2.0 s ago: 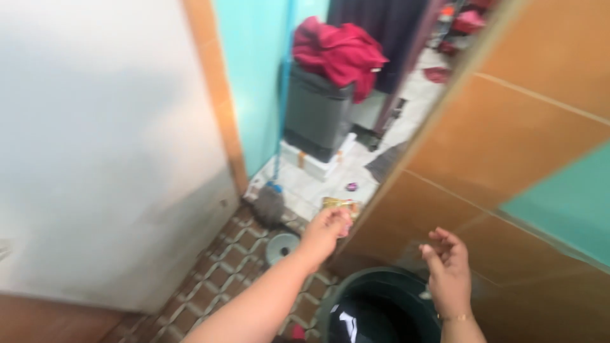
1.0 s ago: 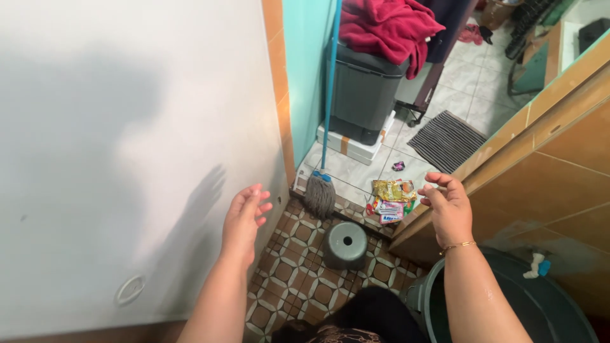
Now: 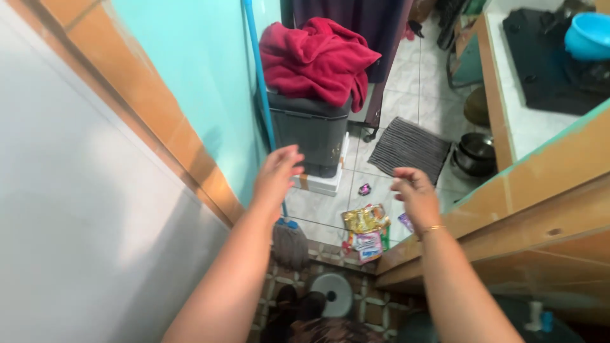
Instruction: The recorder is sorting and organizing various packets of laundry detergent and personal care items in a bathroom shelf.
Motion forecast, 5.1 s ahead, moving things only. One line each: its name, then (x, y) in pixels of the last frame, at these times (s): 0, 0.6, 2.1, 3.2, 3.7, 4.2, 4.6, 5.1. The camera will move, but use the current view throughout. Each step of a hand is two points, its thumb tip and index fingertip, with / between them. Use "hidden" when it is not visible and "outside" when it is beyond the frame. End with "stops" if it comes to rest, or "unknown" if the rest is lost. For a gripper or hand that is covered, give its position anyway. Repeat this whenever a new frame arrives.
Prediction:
gold foil pouch: (363, 218) (363, 218) (363, 218) (328, 226) (324, 238) (329, 236) (316, 223) (316, 216)
pink spouted refill pouch: (368, 245) (368, 245) (368, 245) (370, 235) (364, 227) (340, 212) stops
green Mama dish soap pouch: (384, 236) (384, 236) (384, 236) (384, 236) (384, 236) (384, 236) (372, 239) (351, 212)
left hand: (291, 157)/(293, 152) (311, 115)/(315, 115) (341, 202)/(339, 203) (331, 215)/(328, 214) (322, 226)/(321, 226) (327, 228)/(328, 225) (319, 227)/(318, 223) (324, 225)/(322, 221)
right hand: (396, 183)/(395, 175) (401, 170)/(402, 164) (379, 230)/(379, 234) (370, 239)/(387, 237) (370, 235)/(373, 232) (363, 220)/(370, 219) (385, 244)/(393, 245) (354, 225)/(355, 224)

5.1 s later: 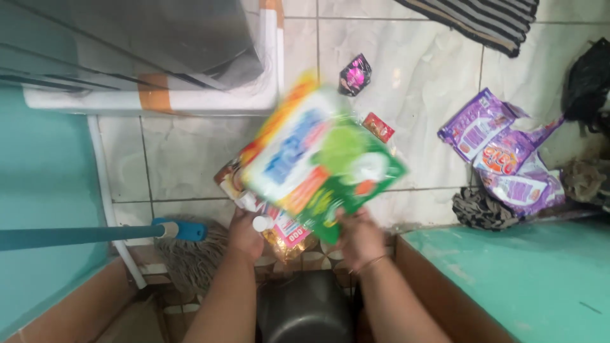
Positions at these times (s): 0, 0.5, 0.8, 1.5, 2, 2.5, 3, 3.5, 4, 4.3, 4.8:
gold foil pouch: (234, 177) (232, 149) stops
pink spouted refill pouch: (284, 227) (270, 137) (270, 137) (270, 137) hidden hidden hidden hidden hidden hidden hidden
green Mama dish soap pouch: (322, 160) (302, 192) (280, 174) stops
small black and pink sachet: (355, 75) (355, 75) (355, 75) (268, 166) (258, 189) stops
small red sachet: (378, 127) (370, 117) (368, 127) (372, 137) stops
purple Daia detergent packet: (504, 156) (504, 156) (504, 156) (504, 156) (499, 155) (425, 176) (375, 236) (285, 284) (251, 225) (252, 206) (247, 197)
purple detergent packet: (477, 125) (477, 125) (477, 125) (477, 125) (477, 116) (467, 111) stops
purple detergent packet: (524, 191) (524, 191) (524, 191) (524, 191) (537, 176) (495, 167) stops
left hand: (259, 208)/(253, 189) (259, 184)/(243, 171) (320, 172)/(322, 172) (243, 171)/(246, 168) (292, 171)/(283, 160) (317, 209)/(311, 194) (324, 298)/(339, 261) (275, 323)/(276, 289) (244, 255)/(239, 234) (247, 232)/(242, 215) (238, 234)/(232, 206)
right hand: (339, 210)/(339, 198) (364, 141)/(375, 121) (363, 135)/(366, 126) (314, 182)/(300, 175) (479, 179)/(491, 172) (420, 170)/(429, 171) (420, 305)/(393, 262) (390, 271)/(367, 254) (333, 250)/(341, 235) (321, 234)/(333, 230) (330, 234)/(347, 221)

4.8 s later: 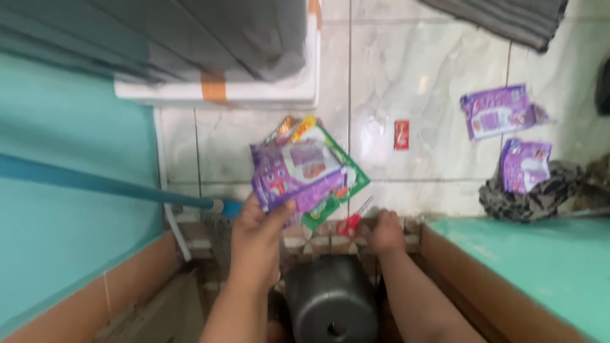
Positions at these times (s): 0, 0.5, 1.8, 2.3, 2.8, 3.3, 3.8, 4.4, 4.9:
purple Daia detergent packet: (298, 176) (306, 202) hidden hidden hidden hidden hidden hidden hidden
left hand: (293, 203)/(288, 182) (295, 222)/(289, 198) unknown
right hand: (361, 229)/(378, 217) (348, 226)/(363, 226) unknown

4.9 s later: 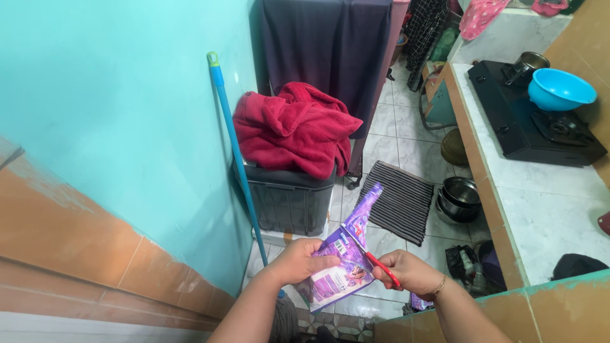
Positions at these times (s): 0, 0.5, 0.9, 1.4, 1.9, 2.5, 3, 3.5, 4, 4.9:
red-handled scissors: (376, 261) (365, 259) (385, 225) (382, 271) (378, 266) (373, 267) (376, 270) (389, 279) (420, 290) outside
purple Daia detergent packet: (335, 271) (329, 250) (331, 258) (306, 260) (311, 261) (318, 256) (321, 274) (350, 277) (380, 276) outside
left hand: (336, 262)/(338, 260) (325, 222)/(332, 219) (327, 256)/(328, 243) (312, 250)/(312, 235) (317, 255)/(319, 237) (319, 259)/(321, 240) (331, 267)/(335, 246) (354, 281)/(356, 261) (384, 264)/(374, 214) outside
right hand: (371, 270)/(388, 281) (344, 266)/(354, 246) (363, 244)/(364, 240) (388, 290)/(396, 289) (378, 281)/(389, 283) (374, 282)/(390, 287) (376, 286)/(390, 290) (388, 296)/(395, 299) (419, 307)/(417, 309) outside

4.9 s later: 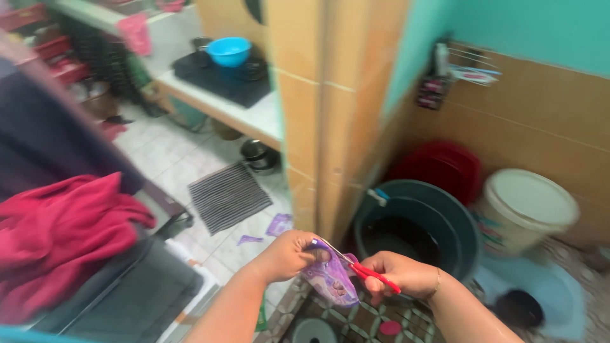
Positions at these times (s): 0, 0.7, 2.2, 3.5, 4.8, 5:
red-handled scissors: (362, 271) outside outside outside outside outside
purple Daia detergent packet: (330, 275) outside outside outside outside outside
left hand: (328, 258)/(332, 256) outside outside outside outside outside
right hand: (369, 281)/(366, 288) outside outside outside outside outside

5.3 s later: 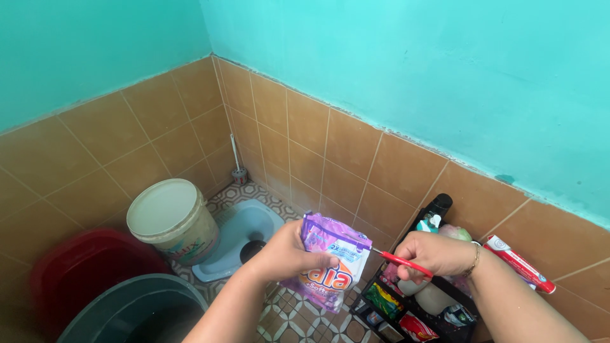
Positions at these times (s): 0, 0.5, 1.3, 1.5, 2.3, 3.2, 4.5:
red-handled scissors: (394, 258) (377, 256) (328, 260) (307, 272) outside hidden hidden
purple Daia detergent packet: (330, 263) (327, 267) (296, 259) (279, 291) outside hidden hidden
left hand: (334, 263)/(336, 243) (330, 269)/(334, 247) (290, 255)/(292, 251) (274, 272)/(274, 272) outside unknown
right hand: (399, 276)/(408, 279) (381, 270)/(392, 279) (340, 272)/(355, 272) (320, 280)/(325, 286) outside unknown

